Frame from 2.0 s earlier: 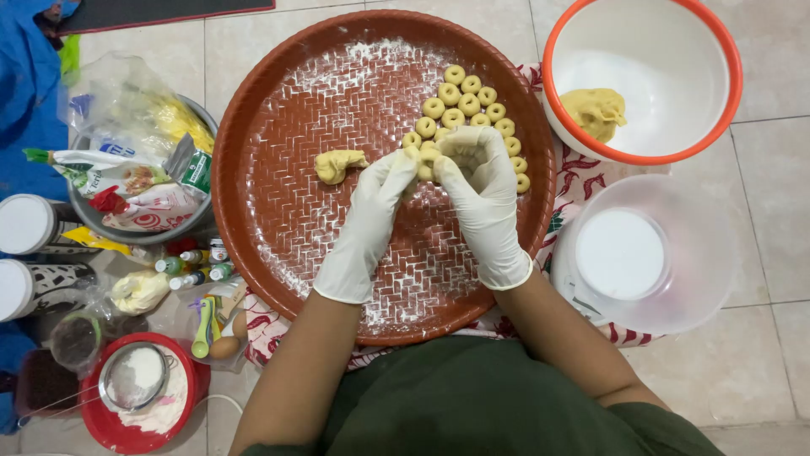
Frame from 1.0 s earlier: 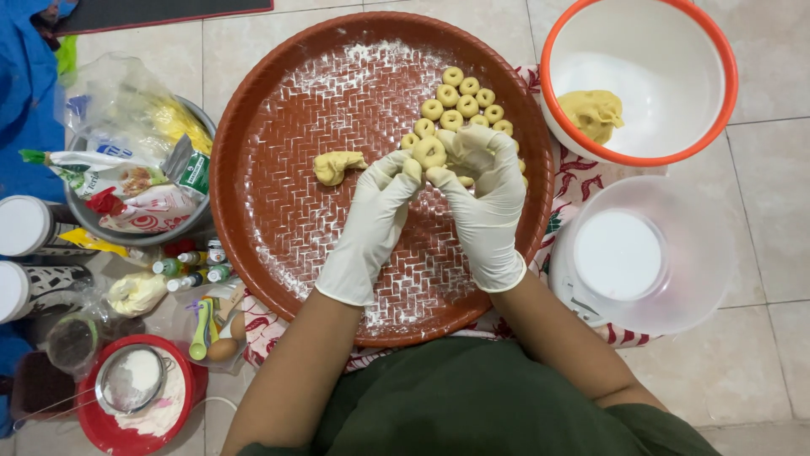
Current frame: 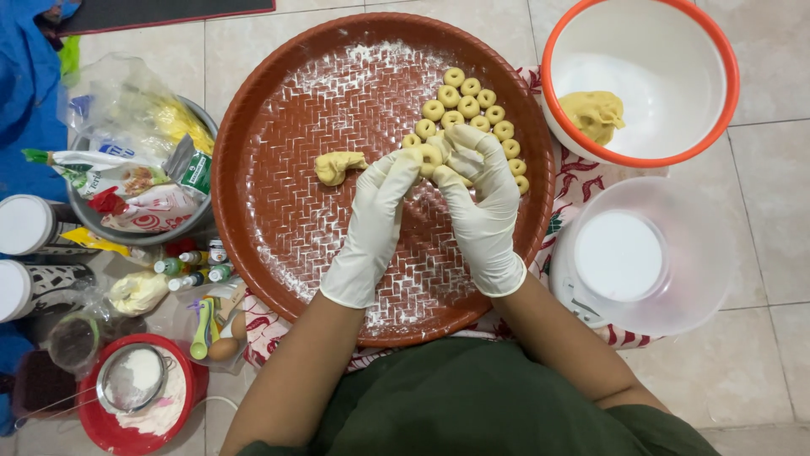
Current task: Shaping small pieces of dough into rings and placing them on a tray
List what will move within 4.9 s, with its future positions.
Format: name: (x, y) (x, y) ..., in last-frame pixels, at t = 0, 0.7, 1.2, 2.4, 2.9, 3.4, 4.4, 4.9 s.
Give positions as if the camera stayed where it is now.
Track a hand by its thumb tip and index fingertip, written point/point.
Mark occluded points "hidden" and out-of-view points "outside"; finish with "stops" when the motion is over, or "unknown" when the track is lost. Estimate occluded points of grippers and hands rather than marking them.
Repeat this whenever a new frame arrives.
small dough ring: (427, 158) (431, 176) (431, 160) (424, 157) (422, 168) (429, 156) (419, 159) (415, 168)
left hand: (418, 150)/(433, 147) (424, 159)/(438, 172) (423, 153)/(439, 150) (412, 153)/(429, 156) (405, 149)/(420, 161) (428, 153)/(422, 142) (433, 165)/(421, 160) (422, 167)/(420, 170)
right hand: (436, 162)/(459, 128) (462, 157)/(464, 125) (455, 152)/(476, 133) (461, 152)/(490, 126) (428, 167)/(454, 134) (440, 156)/(463, 131) (436, 156)/(452, 138) (429, 162)/(446, 140)

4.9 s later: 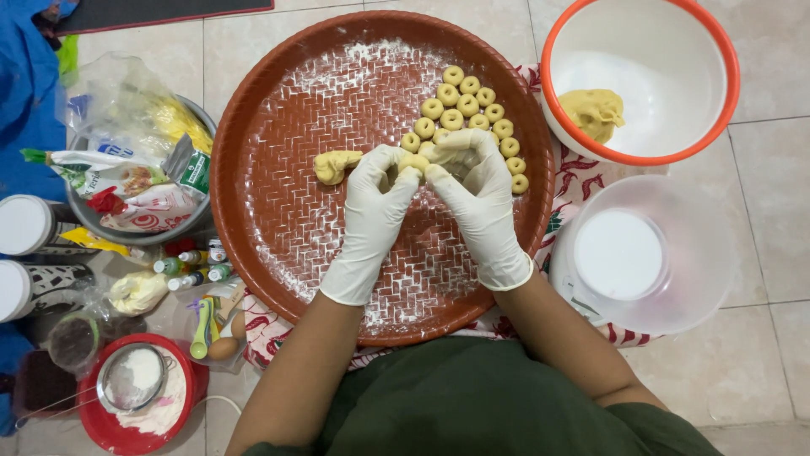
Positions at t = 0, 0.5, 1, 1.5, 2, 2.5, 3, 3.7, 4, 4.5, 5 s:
small dough ring: (414, 166) (416, 164) (418, 165) (420, 166) (420, 165) (421, 165) (413, 154) (399, 138) (399, 138) (405, 132) (413, 159)
left hand: (421, 166)/(419, 168) (413, 166)/(423, 172) (420, 168)/(420, 171) (424, 173)/(420, 175) (425, 172)/(420, 175) (428, 171)/(421, 175) (421, 157)/(427, 160) (396, 144)/(402, 140) (404, 142)/(405, 134) (415, 139)/(417, 118) (433, 166)/(428, 157)
right hand: (427, 161)/(445, 138) (428, 158)/(445, 138) (431, 154)/(445, 139) (435, 152)/(446, 140) (437, 151)/(446, 140) (437, 150)/(446, 141) (443, 155)/(458, 146) (393, 194)/(396, 201) (388, 210)/(397, 225) (383, 230)/(389, 239) (440, 152)/(429, 143)

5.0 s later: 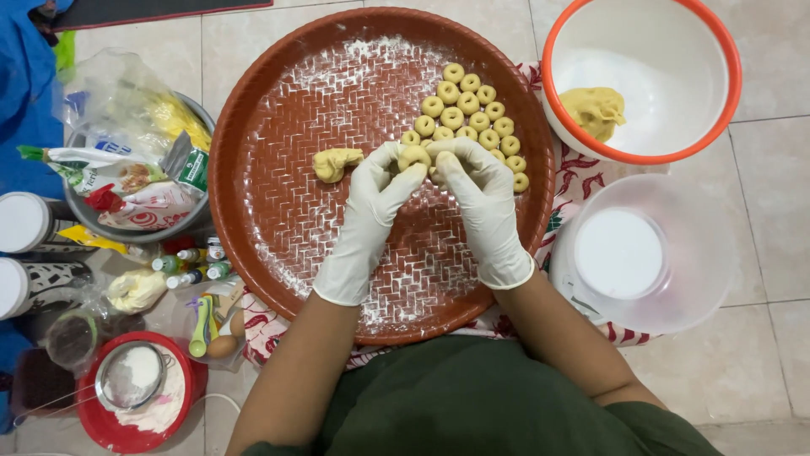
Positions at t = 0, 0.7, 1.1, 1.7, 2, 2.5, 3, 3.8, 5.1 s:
small dough ring: (413, 157) (413, 159) (415, 161) (427, 156) (430, 157) (432, 155) (426, 157) (439, 172) (393, 181)
left hand: (433, 164)/(428, 155) (425, 161)/(425, 169) (427, 161)/(426, 169) (414, 153)/(426, 154) (417, 149)/(421, 143) (421, 149)/(416, 127) (417, 151)/(408, 121) (430, 164)/(440, 131) (402, 176)/(436, 142)
right hand: (440, 150)/(429, 141) (434, 155)/(431, 148) (431, 156)/(426, 148) (440, 148)/(446, 138) (445, 147)/(450, 136) (447, 145)/(459, 128) (411, 166)/(435, 134) (504, 141)/(512, 119) (466, 140)/(478, 117)

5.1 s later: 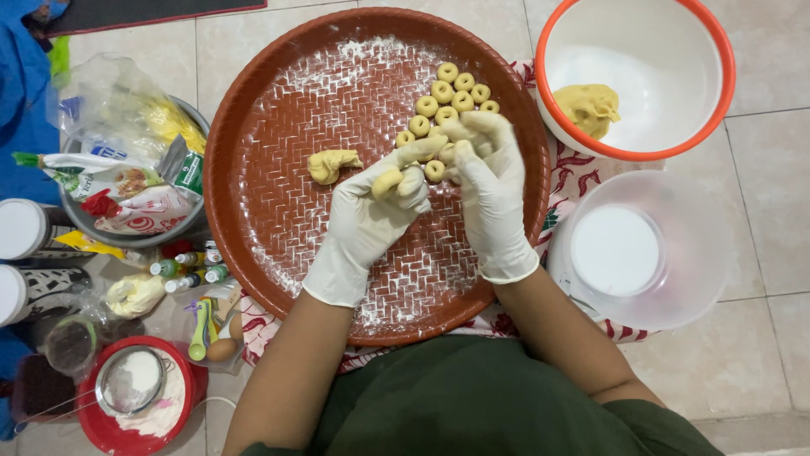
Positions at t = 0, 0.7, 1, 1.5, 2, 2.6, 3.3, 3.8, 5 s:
small dough ring: (386, 182) (482, 193) (488, 198) (487, 197) (487, 197) (487, 197) hidden hidden hidden
left hand: (398, 176)/(431, 141) (488, 193)/(484, 176) (494, 202)/(493, 192) (471, 153)/(465, 160) (454, 150)/(455, 153) (408, 186)/(414, 177) (410, 217)/(407, 187) (417, 206)/(415, 179) (366, 185)/(334, 141)
right hand: (461, 140)/(472, 116) (409, 225)/(410, 206) (408, 220)/(406, 203) (410, 218)/(412, 198) (413, 209)/(412, 192) (417, 198)/(416, 188) (413, 206)/(410, 194) (423, 204)/(420, 195) (487, 151)/(502, 134)

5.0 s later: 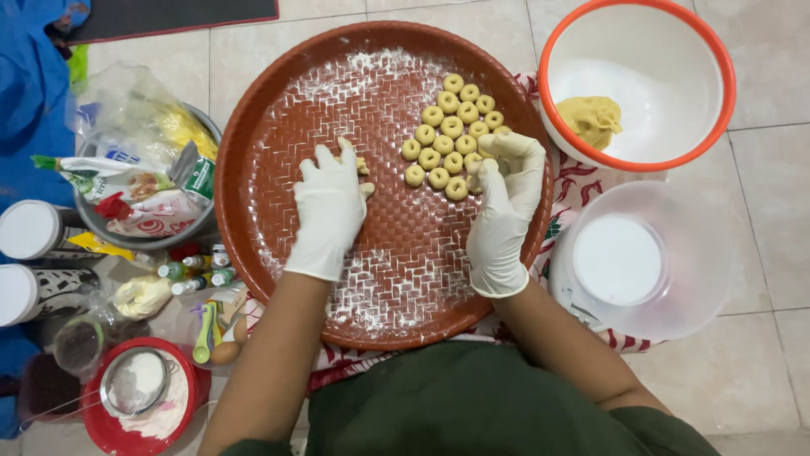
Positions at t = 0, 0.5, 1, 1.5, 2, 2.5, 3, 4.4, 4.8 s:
elongated lump of yellow dough: (344, 170) (405, 167) (421, 173) (416, 182) (414, 183) (417, 179) (415, 182) (394, 181) (386, 179)
left hand: (369, 191)/(340, 147) (401, 182)/(409, 172) (426, 195)/(420, 151) (414, 193)/(416, 188) (433, 202)/(422, 165) (431, 187)/(426, 167) (412, 189)/(417, 185) (391, 178)/(403, 184) (387, 176)/(393, 186)
right hand: (487, 158)/(502, 142) (430, 161)/(439, 139) (426, 168)/(431, 160) (434, 166)/(435, 166) (449, 154)/(439, 159) (437, 156)/(435, 144) (419, 175)/(428, 165) (405, 192)/(404, 191) (402, 197)/(401, 195)

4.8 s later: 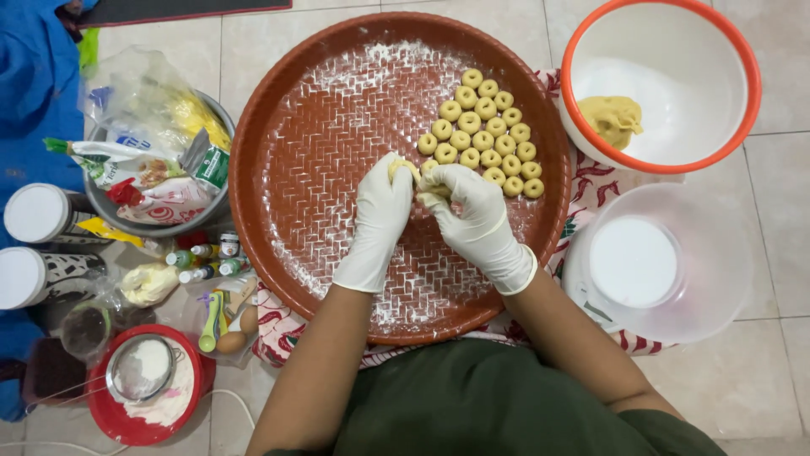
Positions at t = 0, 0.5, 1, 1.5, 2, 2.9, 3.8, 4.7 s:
elongated lump of yellow dough: (405, 172) (400, 172) (380, 164) (387, 172) (404, 184) (368, 174) (358, 175) (358, 175)
small piece of yellow dough: (435, 191) (434, 190) (441, 197) (432, 169) (433, 170) (434, 169) (435, 164) (432, 171)
left hand: (403, 170)/(409, 180) (402, 169)/(414, 181) (376, 167)/(391, 171) (381, 170)/(381, 164) (391, 188)/(399, 187) (375, 178)/(364, 175) (439, 170)/(430, 153) (433, 167)/(426, 158)
right hand: (421, 192)/(421, 190) (421, 190)/(419, 192) (426, 193)/(427, 195) (447, 164)/(438, 158) (444, 164)/(443, 148) (443, 159)/(443, 147) (448, 159)/(465, 140) (436, 169)/(463, 142)

